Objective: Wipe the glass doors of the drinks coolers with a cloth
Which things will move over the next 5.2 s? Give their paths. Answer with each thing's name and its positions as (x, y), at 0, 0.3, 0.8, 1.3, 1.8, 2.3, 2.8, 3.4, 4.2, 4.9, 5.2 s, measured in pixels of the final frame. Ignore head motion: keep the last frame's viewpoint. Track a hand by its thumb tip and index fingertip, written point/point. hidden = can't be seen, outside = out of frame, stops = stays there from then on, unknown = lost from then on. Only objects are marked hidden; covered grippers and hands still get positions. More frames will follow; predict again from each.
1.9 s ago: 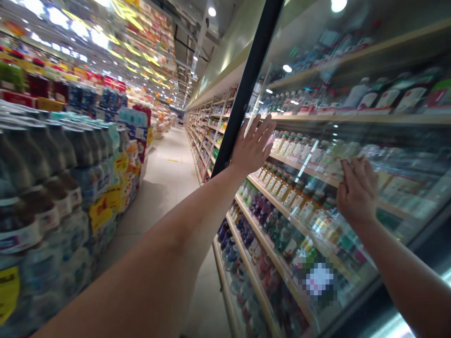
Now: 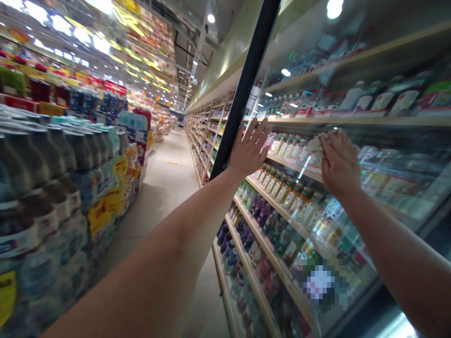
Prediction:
small white cloth: (321, 146) (330, 104) (309, 136) (318, 91) (298, 138) (302, 93) (299, 146) (339, 130) (370, 122) (368, 145) (391, 126)
right hand: (323, 159)/(320, 137) (327, 116)/(327, 95) (312, 150)/(307, 128) (313, 105)/(312, 83) (303, 150)/(293, 129) (300, 106)/(297, 86) (307, 155)/(295, 139) (337, 144)/(339, 120) (359, 137)/(371, 111) (362, 158)/(368, 136) (375, 146)/(393, 116)

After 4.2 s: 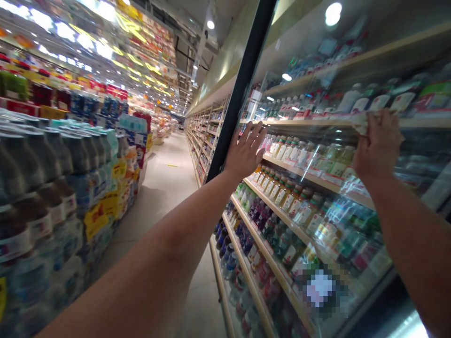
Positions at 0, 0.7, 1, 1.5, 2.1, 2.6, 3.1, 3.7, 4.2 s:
small white cloth: (366, 123) (365, 146) (388, 127) (372, 171) (417, 140) (413, 168) (424, 163) (404, 121) (375, 154)
right hand: (356, 138)/(367, 113) (360, 159)/(365, 138) (373, 147)/(389, 117) (361, 187)/(371, 162) (397, 162)/(422, 133) (397, 182)/(421, 157) (402, 178)/(431, 156) (385, 145)/(409, 115) (365, 174)/(380, 147)

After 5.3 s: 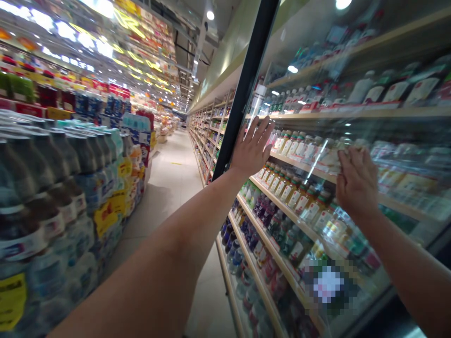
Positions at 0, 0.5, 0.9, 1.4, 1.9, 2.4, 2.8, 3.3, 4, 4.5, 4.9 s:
small white cloth: (348, 158) (373, 96) (328, 154) (347, 116) (293, 173) (262, 212) (274, 164) (272, 161) (279, 168) (291, 98) (293, 80)
left hand: (271, 144)/(274, 125) (271, 145)/(274, 125) (273, 145)/(276, 124) (272, 145)/(275, 124) (275, 145)/(276, 123) (272, 145)/(276, 123) (269, 144)/(276, 124) (269, 160)/(279, 147) (275, 173)/(288, 163) (292, 116)/(303, 103) (289, 108)/(307, 89)
right hand: (336, 173)/(339, 150) (358, 109)/(374, 87) (329, 168)/(323, 147) (344, 131)/(349, 106) (299, 184)/(293, 163) (274, 222)/(259, 209) (271, 178)/(285, 153) (273, 170)/(281, 146) (302, 217)/(300, 199) (299, 221)/(311, 206) (300, 222)/(311, 207)

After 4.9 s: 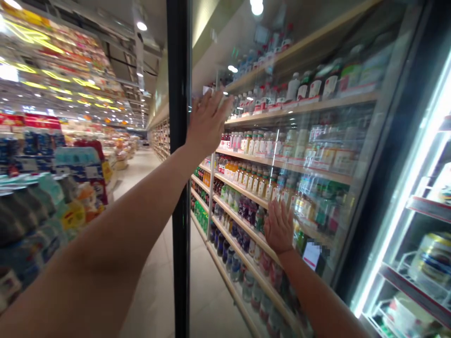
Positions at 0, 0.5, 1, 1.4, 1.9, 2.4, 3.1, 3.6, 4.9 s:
small white cloth: (221, 102) (230, 117) (241, 159) (230, 114) (228, 121) (224, 123) (251, 187) (255, 173) (255, 180)
left hand: (226, 125)/(237, 108) (227, 132)/(238, 117) (234, 174)/(252, 167) (228, 131)/(240, 115) (225, 139)/(241, 126) (220, 144)/(239, 133) (237, 186)/(256, 190) (237, 176)/(259, 179) (243, 181)/(261, 185)
right hand: (268, 219)/(271, 204) (268, 220)/(270, 205) (288, 201)/(284, 185) (289, 202)/(286, 186) stops

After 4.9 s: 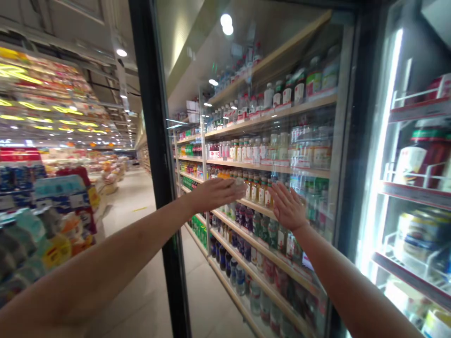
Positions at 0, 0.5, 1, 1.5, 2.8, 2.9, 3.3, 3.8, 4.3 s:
small white cloth: (238, 187) (238, 185) (237, 180) (226, 177) (293, 149) (290, 150) (280, 143) (272, 139) (259, 139)
left hand: (227, 190)/(245, 191) (229, 194)/(246, 194) (225, 187)/(246, 184) (230, 187)/(233, 174) (228, 174)/(223, 151) stops
right hand: (275, 204)/(270, 188) (275, 204)/(271, 189) (274, 200)/(269, 185) (222, 190)/(217, 173) (295, 159)/(286, 143) (291, 161)/(283, 145) (281, 152)/(274, 137) (272, 147)/(265, 133) (263, 144)/(254, 132)

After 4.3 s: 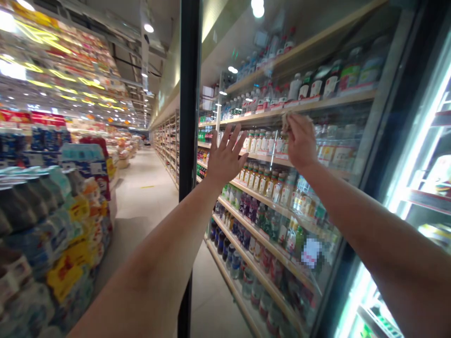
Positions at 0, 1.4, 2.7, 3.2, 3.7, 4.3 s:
small white cloth: (288, 124) (275, 137) (265, 144) (268, 139) (278, 129) (292, 135)
right hand: (291, 130)/(284, 117) (282, 142)/(272, 131) (271, 148)/(260, 140) (274, 142)/(262, 135) (283, 136)/(273, 127) (296, 140)/(287, 131)

